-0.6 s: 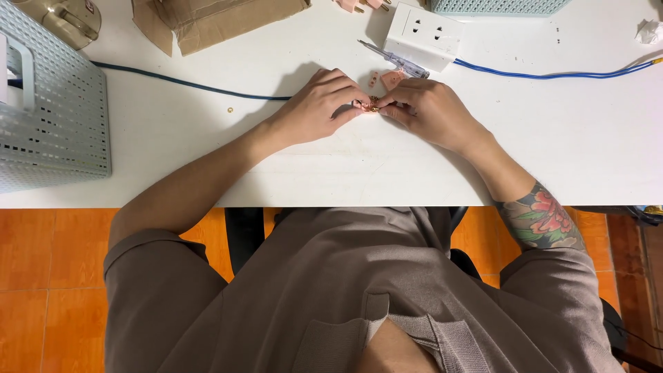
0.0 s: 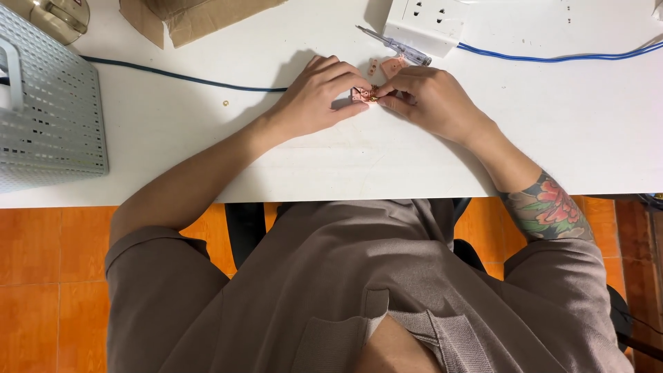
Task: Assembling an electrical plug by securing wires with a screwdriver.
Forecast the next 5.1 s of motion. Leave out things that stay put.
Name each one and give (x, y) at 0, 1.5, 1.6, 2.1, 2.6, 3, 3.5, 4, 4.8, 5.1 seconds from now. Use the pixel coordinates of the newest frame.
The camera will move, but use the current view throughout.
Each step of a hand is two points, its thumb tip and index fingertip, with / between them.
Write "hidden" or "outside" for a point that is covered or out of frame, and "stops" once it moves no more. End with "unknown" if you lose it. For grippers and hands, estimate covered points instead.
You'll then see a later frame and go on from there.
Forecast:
left hand: (367, 105)/(368, 91) (361, 95)/(364, 97) (360, 102)/(365, 90) stops
right hand: (379, 102)/(376, 95) (382, 102)/(378, 96) (382, 102)/(378, 95) (381, 102)/(377, 97) (382, 106)/(381, 99) (369, 100)/(370, 94) (370, 98)/(378, 93) (368, 99)/(380, 92) (371, 98)/(375, 91) (364, 100)/(375, 90)

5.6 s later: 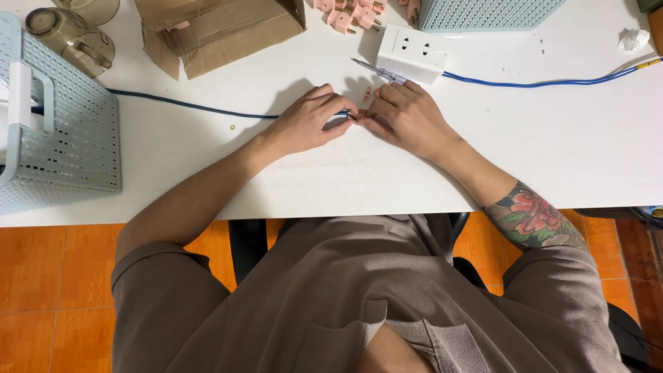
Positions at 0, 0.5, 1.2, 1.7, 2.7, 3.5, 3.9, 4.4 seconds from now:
left hand: (351, 123)/(353, 113) (352, 123)/(354, 112) (351, 122)/(353, 112) (351, 123)/(353, 112) (352, 123)/(354, 113) (350, 124)/(352, 111) (343, 105)/(345, 93) (328, 98)/(335, 92)
right hand: (359, 121)/(373, 114) (362, 120)/(370, 112) (359, 121)/(369, 114) (362, 120)/(371, 113) (357, 119)/(373, 112) (366, 113)/(376, 102) (364, 130)/(376, 99) (367, 130)/(368, 107)

